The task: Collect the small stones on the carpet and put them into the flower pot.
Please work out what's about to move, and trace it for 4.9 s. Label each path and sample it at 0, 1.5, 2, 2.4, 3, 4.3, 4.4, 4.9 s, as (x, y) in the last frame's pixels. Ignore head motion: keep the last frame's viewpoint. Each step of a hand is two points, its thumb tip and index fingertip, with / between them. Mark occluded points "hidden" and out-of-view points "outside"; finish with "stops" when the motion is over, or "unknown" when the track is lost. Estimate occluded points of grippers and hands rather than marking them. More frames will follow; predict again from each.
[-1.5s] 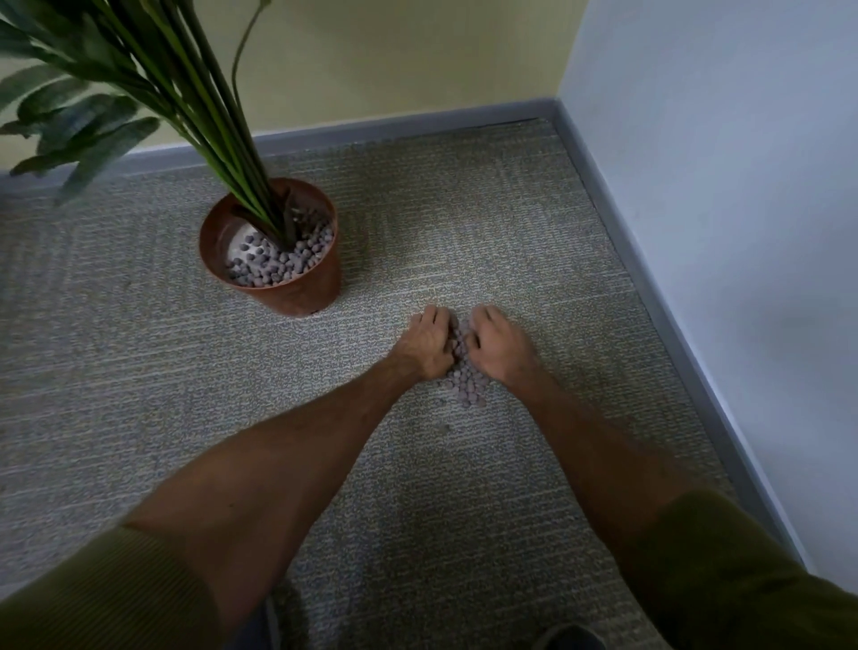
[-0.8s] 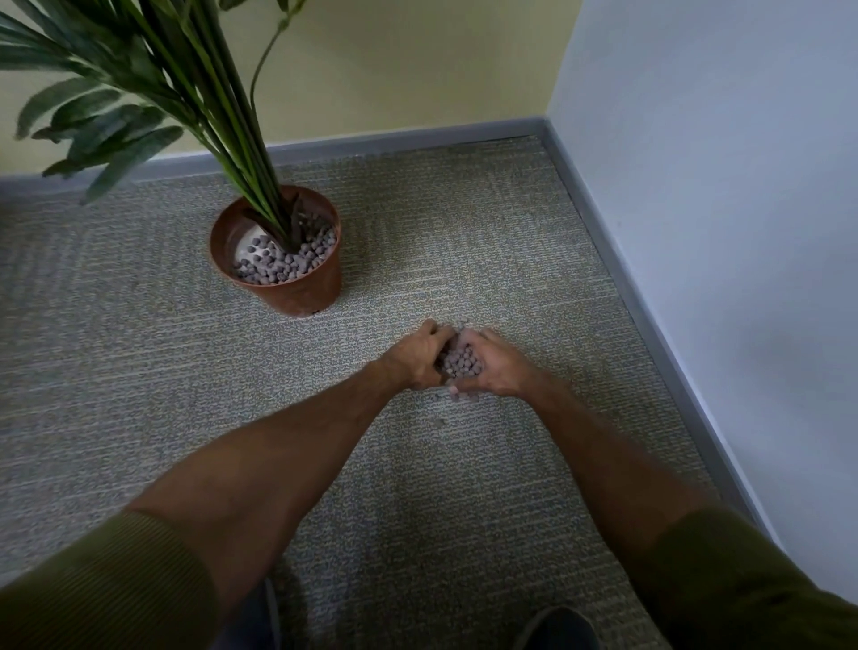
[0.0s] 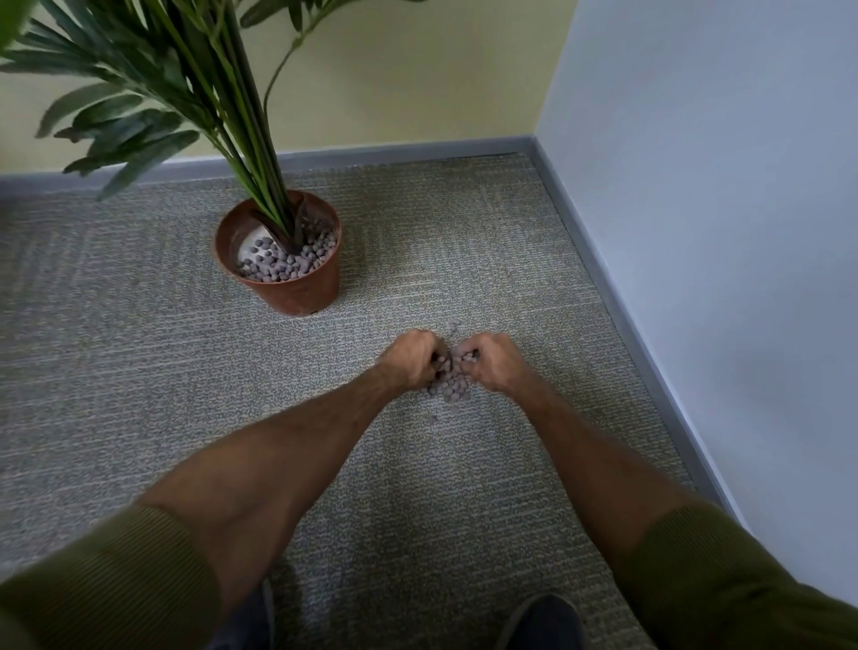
handful of small gray stones: (452, 359) (295, 245) hidden hidden hidden hidden hidden hidden
left hand: (431, 368)/(445, 362) (273, 252)/(278, 253) (424, 402)/(412, 367) (437, 432)/(417, 388) (425, 390)/(415, 375) (428, 394)/(430, 339) (428, 392)/(433, 341) (415, 375)/(423, 372)
right hand: (458, 369)/(456, 365) (323, 238)/(316, 238) (453, 372)/(449, 375) (493, 466)/(510, 453) (447, 395)/(467, 380) (452, 393)/(469, 350) (446, 399)/(460, 351) (437, 384)/(440, 368)

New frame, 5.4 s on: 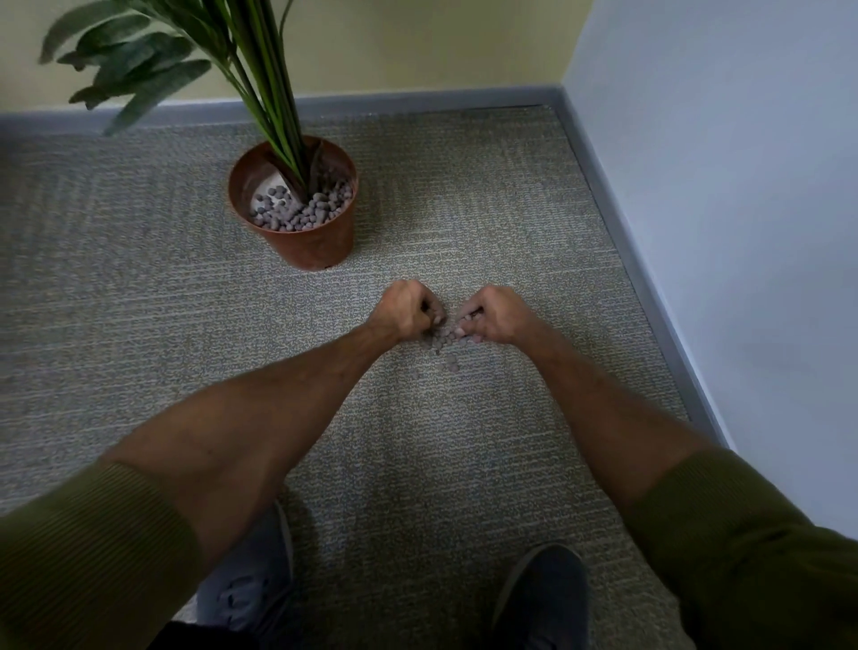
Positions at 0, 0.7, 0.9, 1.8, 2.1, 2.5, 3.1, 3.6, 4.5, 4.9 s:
handful of small gray stones: (449, 316) (338, 201) (295, 199) hidden hidden hidden hidden hidden hidden hidden
handful of small gray stones: hidden (433, 340) (433, 340) (433, 340) (433, 340) (433, 340) (441, 341) (438, 344) (427, 359) (426, 353)
left hand: (424, 319)/(436, 324) (324, 214)/(330, 214) (265, 191)/(277, 187) (299, 198)/(312, 206) (391, 286)/(388, 281) (417, 334)/(399, 298) (416, 340)/(419, 308) (405, 356)/(422, 321) (415, 385)/(417, 336) (415, 371)/(418, 340)
right hand: (463, 333)/(464, 324) (354, 218)/(360, 211) (297, 195)/(301, 190) (355, 202)/(336, 186) (444, 279)/(439, 265) (435, 326)/(452, 294) (472, 325)/(469, 318) (451, 328)/(448, 325) (429, 395)/(436, 342) (421, 378)/(425, 343)

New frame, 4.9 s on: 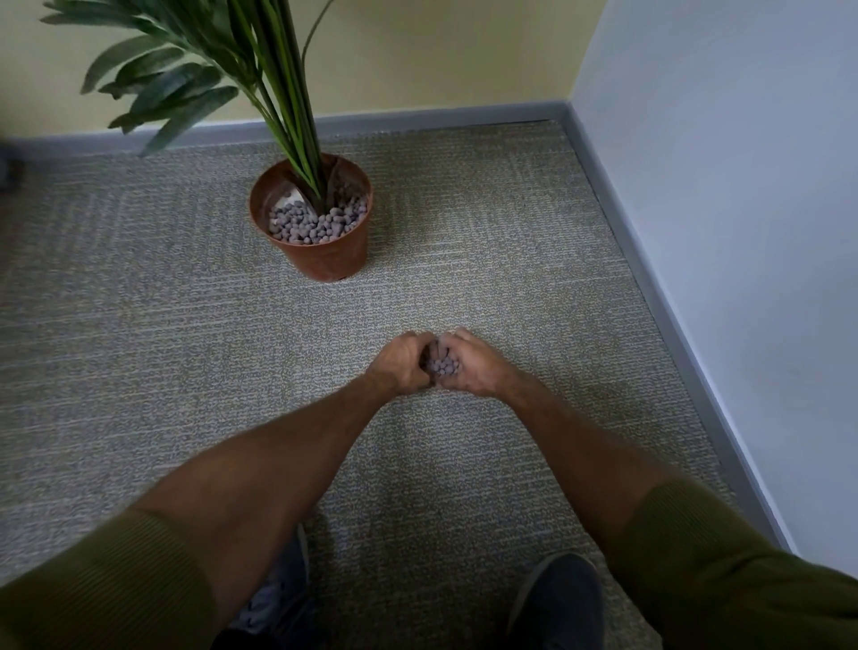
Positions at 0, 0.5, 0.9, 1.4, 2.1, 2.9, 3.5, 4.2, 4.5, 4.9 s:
handful of small gray stones: (440, 362) (443, 364) (445, 364) (445, 356) (332, 226) hidden hidden hidden hidden hidden
handful of small gray stones: hidden hidden hidden hidden (442, 367) (442, 367) (435, 358) (450, 388) stops
left hand: (428, 379)/(431, 349) (432, 375)/(433, 348) (431, 367)/(435, 367) (426, 361)/(433, 365) (317, 239)/(326, 234) (351, 239)/(359, 243) (433, 362)/(429, 329) (434, 399)/(439, 370) (435, 387)/(438, 374) (438, 384)/(439, 375)
right hand: (435, 386)/(438, 352) (444, 384)/(444, 356) (448, 369)/(450, 366) (462, 360)/(456, 364) (376, 237)/(377, 229) (412, 253)/(404, 262) (442, 366)/(443, 358) (442, 404)/(455, 385) (447, 394)/(448, 370) (449, 387)/(448, 377)

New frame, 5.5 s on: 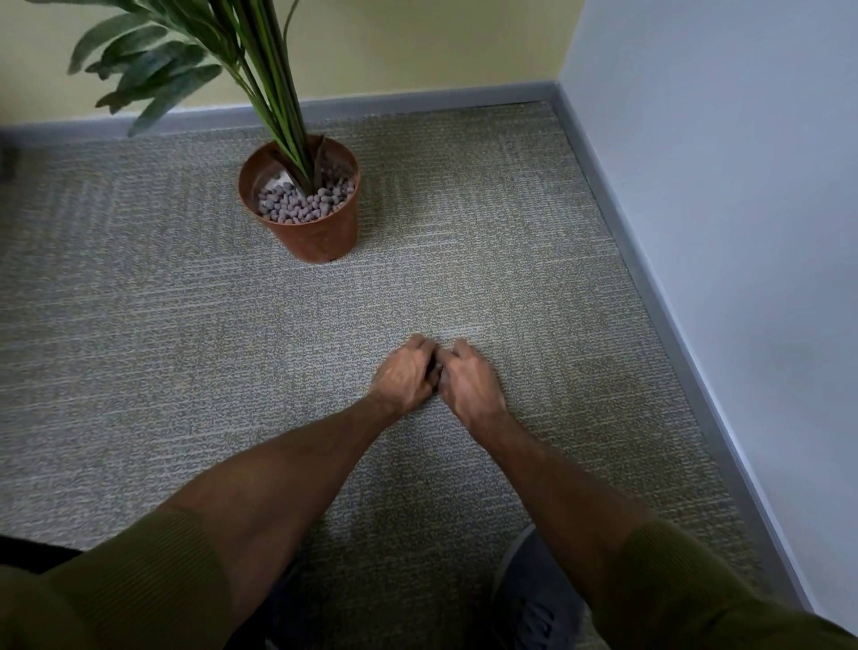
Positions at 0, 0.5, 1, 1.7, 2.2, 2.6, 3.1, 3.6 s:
handful of small gray stones: (438, 367) (435, 366) (452, 365) (310, 186) hidden hidden hidden hidden
left hand: (436, 364)/(432, 355) (432, 363)/(427, 362) (458, 360)/(456, 362) (283, 172)/(282, 171) (413, 308)/(415, 309) (435, 437)/(438, 413) (435, 395)/(447, 401) (393, 269)/(395, 267)
right hand: (443, 372)/(443, 365) (446, 365)/(443, 361) (508, 368)/(500, 368) (337, 187)/(327, 175) (448, 287)/(432, 283) (519, 386)/(539, 378) (520, 393)/(530, 388) (406, 262)/(415, 268)

